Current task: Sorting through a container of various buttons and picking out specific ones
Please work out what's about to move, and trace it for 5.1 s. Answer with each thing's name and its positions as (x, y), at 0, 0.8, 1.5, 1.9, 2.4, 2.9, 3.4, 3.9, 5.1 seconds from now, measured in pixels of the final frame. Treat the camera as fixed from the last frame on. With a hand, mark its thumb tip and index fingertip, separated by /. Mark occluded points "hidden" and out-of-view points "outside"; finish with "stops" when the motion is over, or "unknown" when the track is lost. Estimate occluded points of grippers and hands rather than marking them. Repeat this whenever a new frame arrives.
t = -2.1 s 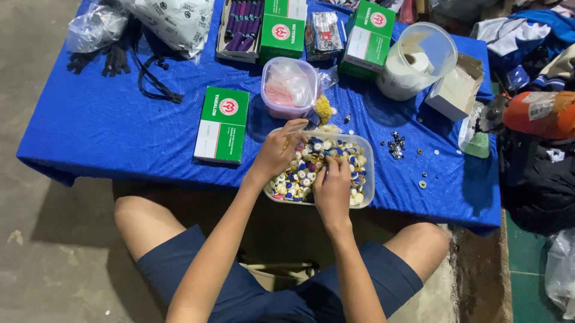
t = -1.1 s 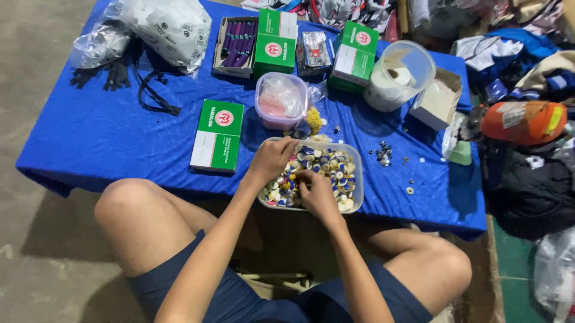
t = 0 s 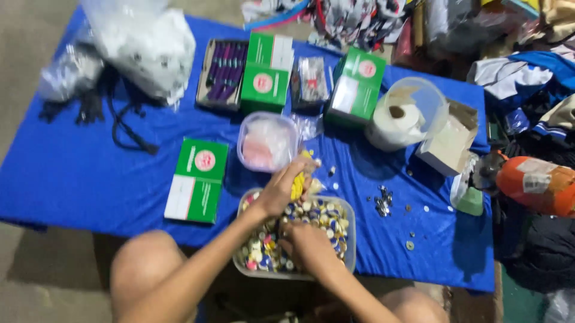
small clear bag of yellow buttons: (300, 180) (292, 167) (292, 154) (289, 152) (289, 157) (304, 174) (293, 159) (279, 152) (289, 159)
left hand: (302, 161)/(321, 169) (290, 147)/(305, 141) (310, 157)/(301, 139) (307, 153)/(297, 136) (307, 159)/(298, 141) (308, 183)/(306, 165) (312, 152)/(305, 134) (274, 124)/(271, 114) (304, 163)/(303, 153)
right hand: (281, 243)/(286, 237) (290, 207)/(284, 201) (288, 214)/(286, 210) (281, 209)/(282, 197) (278, 202)/(278, 199) (326, 171)/(320, 164) (318, 186)/(310, 181) (287, 214)/(272, 204) (294, 194)/(292, 190)

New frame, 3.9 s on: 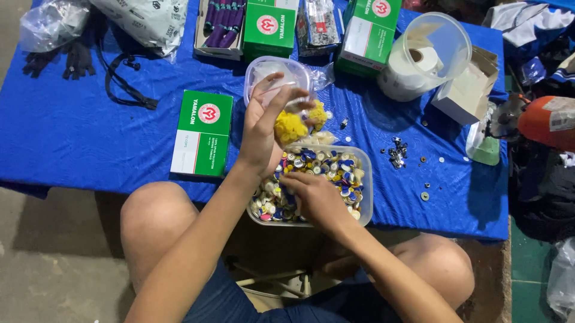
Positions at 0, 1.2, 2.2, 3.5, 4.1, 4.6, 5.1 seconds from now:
small clear bag of yellow buttons: (291, 121) (302, 129) (306, 136) (304, 137) (303, 140) (311, 142) (313, 147)
yellow button: hidden hidden hidden (315, 158) (317, 152) (333, 142) hidden
left hand: (286, 87)/(281, 75) (319, 134)/(317, 122) (322, 140)/(318, 129) (320, 146)/(317, 133) (317, 158)/(314, 140) (327, 139)/(321, 148) (327, 161)/(326, 141)
right hand: (297, 187)/(282, 178) (306, 167)/(303, 162) (293, 192)/(289, 189) (321, 158)/(315, 154) (317, 155)/(317, 147) (335, 143)/(336, 135) (331, 144)/(328, 133)

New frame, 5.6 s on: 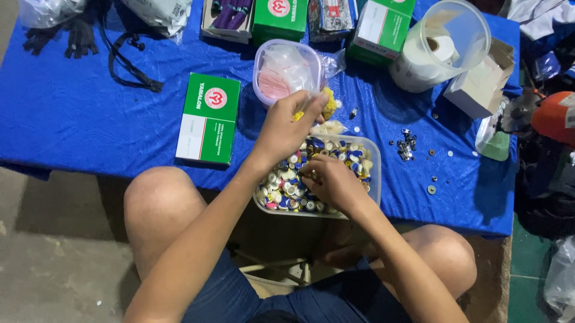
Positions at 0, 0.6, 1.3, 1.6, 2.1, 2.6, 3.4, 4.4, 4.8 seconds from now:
small clear bag of yellow buttons: (304, 110) (305, 113) (316, 135) (316, 140) (310, 115) (312, 117) (314, 119) (313, 121) (317, 131)
yellow button: hidden hidden hidden hidden hidden hidden hidden (322, 147) (342, 130)
left hand: (330, 96)/(326, 112) (328, 100)/(325, 113) (329, 148)/(325, 128) (330, 155)/(330, 133) (335, 117)/(330, 105) (334, 120)/(329, 109) (335, 121)/(329, 110) (333, 126)/(326, 110) (329, 142)/(326, 122)
right hand: (307, 179)/(303, 173) (299, 183)/(294, 177) (332, 139)/(335, 132) (326, 139)/(329, 132) (343, 168)/(342, 170) (325, 158)/(312, 147) (314, 172)/(311, 160) (318, 150)/(324, 144) (343, 133)/(346, 126)

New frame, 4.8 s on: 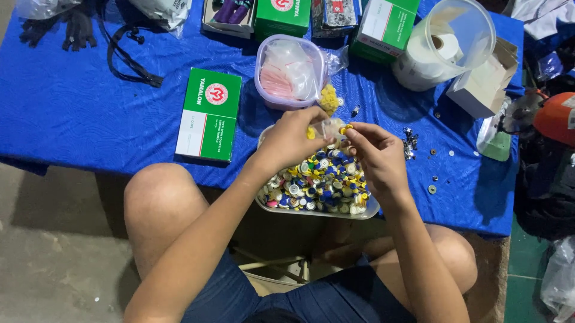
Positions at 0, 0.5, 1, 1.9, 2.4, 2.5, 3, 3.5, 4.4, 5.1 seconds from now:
small clear bag of yellow buttons: (320, 130) (322, 135) (322, 130) (313, 115) (322, 126) (322, 124) (319, 123) (319, 127) (322, 135) (307, 113)
left hand: (333, 140)/(329, 121) (331, 147)/(333, 123) (333, 135)/(334, 120) (332, 109)/(327, 113) (342, 137)/(338, 130) (338, 135)/(337, 127) (332, 133)/(335, 121) (332, 135)/(336, 124) (336, 144)/(336, 133) (327, 109)/(318, 118)
right hand: (346, 131)/(349, 125) (339, 134)/(345, 125) (359, 131)/(348, 120) (316, 158)/(315, 152) (339, 139)/(337, 135) (343, 137)/(340, 134) (340, 135)/(339, 128) (347, 131)/(347, 124) (345, 132)/(343, 128) (304, 159)/(306, 151)

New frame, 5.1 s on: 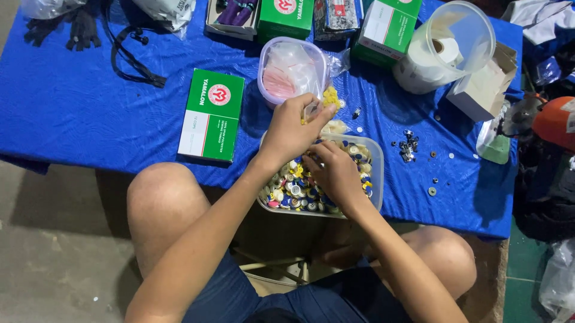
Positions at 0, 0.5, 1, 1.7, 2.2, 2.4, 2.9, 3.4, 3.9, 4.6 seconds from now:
small clear bag of yellow buttons: (310, 113) (315, 128) (313, 117) (309, 117) (311, 117) (313, 120) (322, 134) (324, 142) (319, 125) (321, 111)
yellow button: hidden hidden hidden hidden hidden (330, 142) (344, 134) hidden hidden hidden
left hand: (330, 110)/(321, 118) (327, 132)/(320, 128) (332, 120)/(326, 122) (331, 114)/(321, 118) (331, 117)/(322, 121) (328, 123)/(320, 123) (326, 141)/(328, 127) (321, 152)/(331, 130) (333, 129)/(326, 125) (355, 112)/(333, 115)
right hand: (306, 159)/(308, 151) (336, 133)/(337, 135) (331, 139)/(327, 137) (305, 176)/(304, 170) (306, 167)/(306, 163) (325, 147)/(326, 139) (343, 136)/(342, 128) (334, 144)/(326, 138) (355, 130)/(348, 125) (302, 192)/(297, 183)

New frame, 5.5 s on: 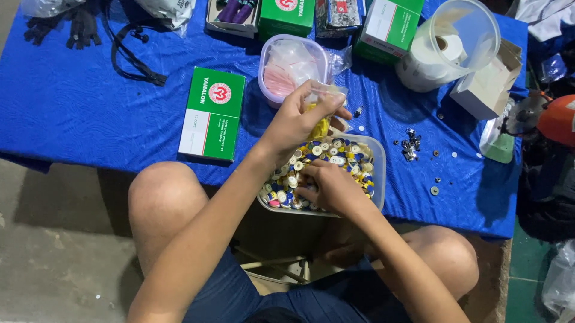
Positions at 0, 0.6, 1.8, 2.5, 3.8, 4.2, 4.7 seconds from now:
small clear bag of yellow buttons: (322, 112) (321, 113) (318, 137) (317, 136) (317, 118) (341, 142) (345, 141)
yellow button: hidden hidden hidden (331, 161) (359, 134) hidden hidden
left hand: (345, 97)/(338, 98) (344, 98)/(335, 99) (327, 157)/(323, 138) (318, 155)/(319, 139) (333, 104)/(332, 113) (360, 159)/(356, 134) (364, 154)/(358, 137)
right hand: (298, 191)/(301, 178) (296, 185)/(296, 180) (320, 170)/(313, 160) (332, 164)/(317, 149) (362, 132)/(350, 127) (370, 126)/(355, 120) (378, 138)/(351, 113)

